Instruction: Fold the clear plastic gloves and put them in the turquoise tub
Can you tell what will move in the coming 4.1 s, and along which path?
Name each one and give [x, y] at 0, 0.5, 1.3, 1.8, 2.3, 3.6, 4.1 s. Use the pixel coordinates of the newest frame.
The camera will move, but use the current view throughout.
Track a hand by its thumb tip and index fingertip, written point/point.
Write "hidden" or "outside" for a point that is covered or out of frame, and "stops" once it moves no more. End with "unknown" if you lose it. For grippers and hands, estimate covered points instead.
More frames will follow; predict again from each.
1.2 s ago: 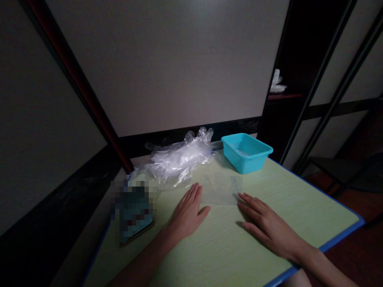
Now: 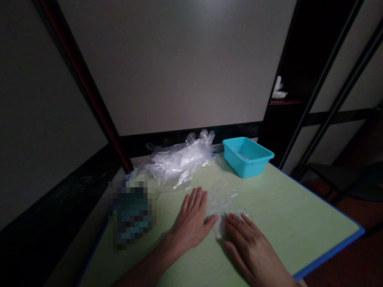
clear plastic glove: [226, 206] [228, 199] [227, 199] [227, 198] [227, 201] [226, 199] [228, 196]
left hand: [215, 215]/[207, 193] [211, 212]/[215, 199] [232, 261]/[242, 238] [211, 212]/[213, 198] [207, 206]/[210, 194] [210, 209]/[212, 193] [229, 243]/[231, 211]
right hand: [227, 246]/[220, 226] [249, 201]/[243, 194] [251, 199]/[247, 194] [249, 203]/[245, 195] [248, 200]/[243, 191] [246, 203]/[242, 190] [243, 249]/[233, 211]

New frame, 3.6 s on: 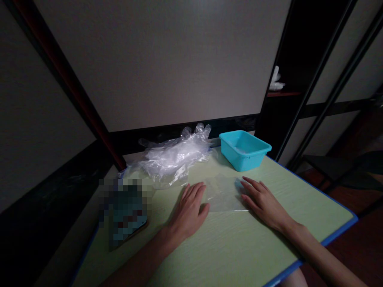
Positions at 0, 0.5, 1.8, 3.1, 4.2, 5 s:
clear plastic glove: [223, 195] [225, 191] [223, 194] [228, 209] [219, 213] [222, 218]
left hand: [207, 205]/[208, 188] [226, 238]/[228, 206] [212, 214]/[218, 198] [209, 193]/[204, 200] [193, 188]/[193, 183] [195, 191]/[196, 187]
right hand: [243, 198]/[238, 184] [240, 243]/[230, 207] [247, 211]/[243, 213] [245, 192]/[246, 201] [245, 220]/[244, 224] [249, 241]/[230, 193]

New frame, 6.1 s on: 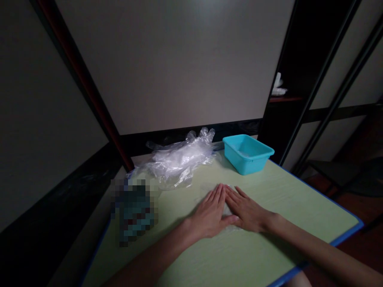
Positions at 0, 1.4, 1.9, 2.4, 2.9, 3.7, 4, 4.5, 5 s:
clear plastic glove: [226, 209] [217, 204] [217, 204] [223, 202] [221, 202] [227, 201] stops
left hand: [239, 219]/[226, 190] [217, 213]/[208, 187] [200, 187]/[203, 180] [206, 192]/[211, 187] [206, 195]/[209, 198] [209, 188]/[211, 187] stops
right hand: [224, 224]/[219, 192] [225, 217]/[219, 186] [226, 218]/[219, 186] [234, 213]/[224, 188] [233, 216]/[223, 190] [249, 205]/[247, 208] [257, 217]/[260, 223] [254, 220]/[259, 224] [255, 219]/[253, 221]

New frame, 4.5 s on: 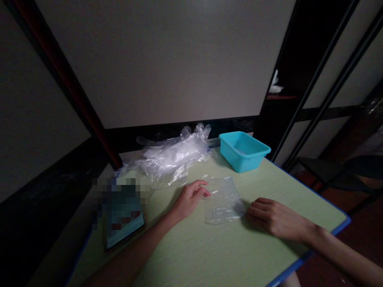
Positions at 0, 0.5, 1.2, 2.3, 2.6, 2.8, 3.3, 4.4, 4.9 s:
clear plastic glove: [223, 200] [223, 200] [221, 201] [220, 193] [218, 188] [219, 186] stops
left hand: [205, 188]/[209, 186] [205, 189]/[208, 186] [205, 188]/[208, 187] [196, 183]/[198, 187] [199, 185]/[199, 182] [199, 184]/[199, 181] [198, 188]/[198, 181] stops
right hand: [250, 218]/[254, 223] [252, 218]/[249, 220] [244, 210]/[236, 207] [241, 193]/[238, 195] [235, 183]/[237, 187] [235, 181]/[234, 179] stops

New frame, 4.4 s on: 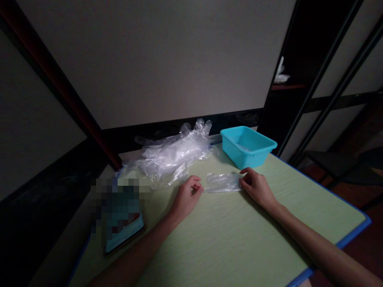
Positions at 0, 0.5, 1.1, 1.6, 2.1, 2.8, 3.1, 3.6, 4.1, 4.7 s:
left hand: [200, 188]/[202, 182] [199, 190]/[201, 181] [223, 217]/[223, 193] [202, 193]/[201, 178] [203, 194]/[208, 188] [199, 191]/[201, 185] [197, 186]/[197, 179] [222, 224]/[232, 201] [228, 229]/[233, 202] unknown
right hand: [241, 180]/[239, 176] [241, 180]/[237, 176] [229, 196]/[227, 175] [229, 195]/[227, 175] [229, 195]/[227, 175] [244, 180]/[236, 171] [243, 183]/[235, 175] [250, 199]/[235, 201] [245, 200]/[235, 205] [246, 201]/[230, 202]

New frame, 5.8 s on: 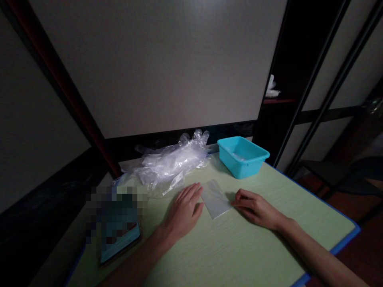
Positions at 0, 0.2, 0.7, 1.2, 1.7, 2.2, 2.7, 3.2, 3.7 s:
left hand: [202, 203]/[206, 189] [218, 228]/[224, 210] [222, 234]/[226, 209] [221, 234]/[226, 212] [221, 232]/[225, 212] [214, 221]/[220, 218] [213, 221]/[220, 218] [213, 223]/[219, 213] [212, 216]/[219, 214]
right hand: [239, 208]/[229, 207] [238, 209]/[231, 210] [244, 212]/[231, 214] [244, 212]/[229, 213] [239, 209]/[232, 211] [232, 208]/[235, 211] [230, 207]/[229, 208] [233, 210]/[225, 208] [231, 212]/[225, 209]

